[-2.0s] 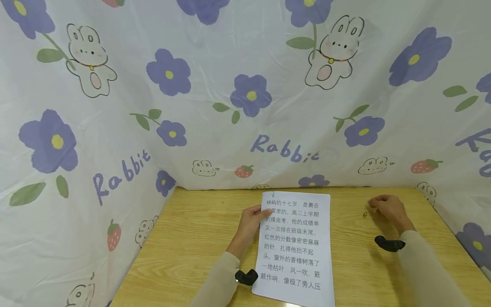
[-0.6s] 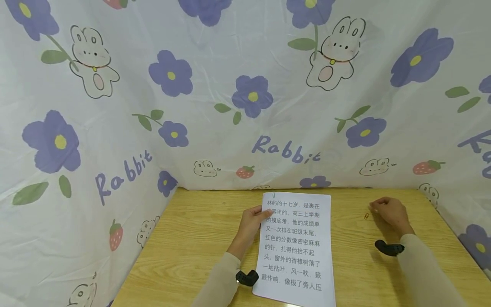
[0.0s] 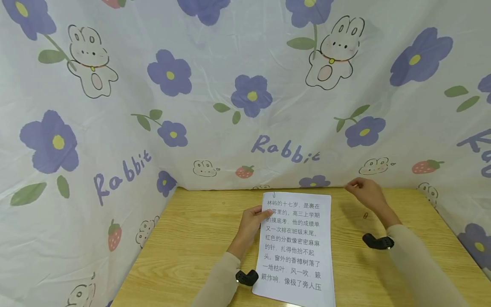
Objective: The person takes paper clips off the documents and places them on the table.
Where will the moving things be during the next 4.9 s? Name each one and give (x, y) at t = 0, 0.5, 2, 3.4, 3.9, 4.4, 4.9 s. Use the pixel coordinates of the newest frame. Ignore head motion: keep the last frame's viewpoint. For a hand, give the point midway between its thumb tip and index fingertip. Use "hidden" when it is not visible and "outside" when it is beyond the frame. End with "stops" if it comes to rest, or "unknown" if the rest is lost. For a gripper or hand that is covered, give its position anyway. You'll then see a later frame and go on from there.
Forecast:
right hand: (337, 186) (302, 181) (268, 192) (272, 193) (273, 191) stops

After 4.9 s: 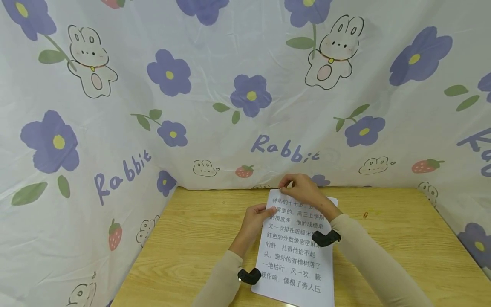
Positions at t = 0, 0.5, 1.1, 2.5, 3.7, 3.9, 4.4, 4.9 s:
green paper clip: (280, 188) (289, 180) (298, 177) (346, 180) (359, 201) (359, 203) hidden hidden
right hand: (273, 187) (282, 179) (291, 176) (336, 177) (351, 196) (352, 198) (351, 203) (350, 202)

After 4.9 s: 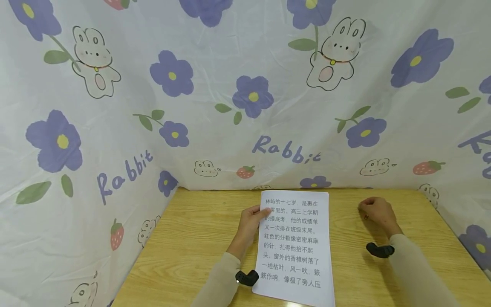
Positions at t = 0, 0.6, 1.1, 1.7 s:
right hand: (351, 204) (329, 203) (312, 219) unknown

